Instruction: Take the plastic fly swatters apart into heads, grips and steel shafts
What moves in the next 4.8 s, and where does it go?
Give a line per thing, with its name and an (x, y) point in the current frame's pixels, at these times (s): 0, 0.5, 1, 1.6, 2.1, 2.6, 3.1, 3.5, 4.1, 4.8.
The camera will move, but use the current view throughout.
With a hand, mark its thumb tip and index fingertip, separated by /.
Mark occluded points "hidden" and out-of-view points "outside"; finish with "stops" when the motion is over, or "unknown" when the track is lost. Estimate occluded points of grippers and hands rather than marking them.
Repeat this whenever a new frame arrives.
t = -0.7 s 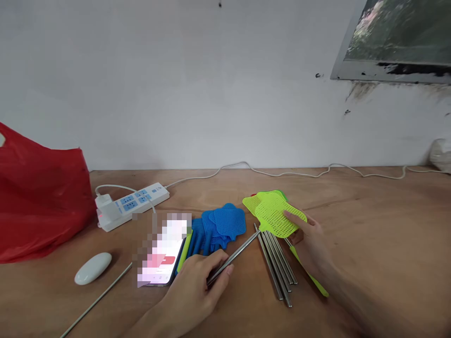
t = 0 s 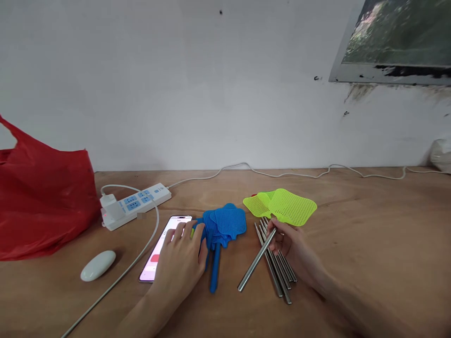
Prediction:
lime green swatter head: (292, 207) (290, 208) (287, 209) (286, 209) (284, 210) (300, 211) (307, 207) (293, 219) (297, 209) (257, 187)
steel shaft: (256, 260) (257, 265) (255, 267) (255, 267) (255, 265) (258, 239) (257, 239) (247, 251) (253, 242) (283, 234)
lime green swatter grip: (192, 234) hidden hidden (200, 248) (218, 279) (218, 286) (217, 279) (226, 270) (230, 264) (310, 282)
left hand: (201, 238)/(204, 232) (192, 243)/(204, 239) (192, 249)/(206, 242) (200, 243)/(207, 237) (227, 259)/(226, 250) (236, 256)/(236, 257) (235, 253)/(236, 260) (238, 256)/(234, 264) (239, 259)/(237, 278) (236, 260)/(236, 277)
right hand: (272, 219)/(269, 229) (270, 220)/(268, 232) (267, 223)/(266, 234) (266, 223)/(265, 233) (266, 222)/(266, 231) (281, 214)/(278, 220) (282, 214)/(277, 221) (264, 231)/(258, 233) (262, 235)/(255, 231) (271, 216)/(264, 223)

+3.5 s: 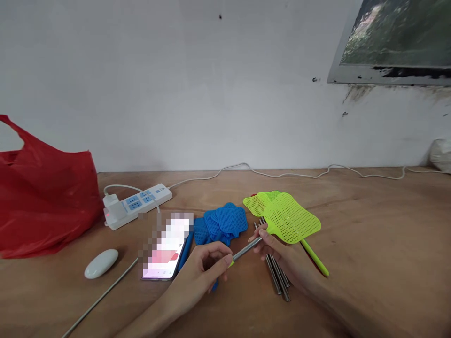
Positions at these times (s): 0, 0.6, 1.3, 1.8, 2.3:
lime green swatter head: (291, 218) (295, 208) (256, 187) (257, 184) (256, 192)
steel shaft: (246, 249) (252, 241) (281, 232) (282, 229) (282, 234)
lime green swatter grip: (225, 268) (229, 261) (307, 279) (306, 273) (311, 282)
left hand: (237, 254)/(234, 262) (238, 257)/(236, 275) (236, 258)/(235, 275) (236, 262)/(235, 279) (237, 262)/(236, 280)
right hand: (262, 229)/(256, 231) (260, 233)/(253, 230) (270, 215)/(263, 222) (274, 212)/(266, 213) (272, 213)/(263, 216)

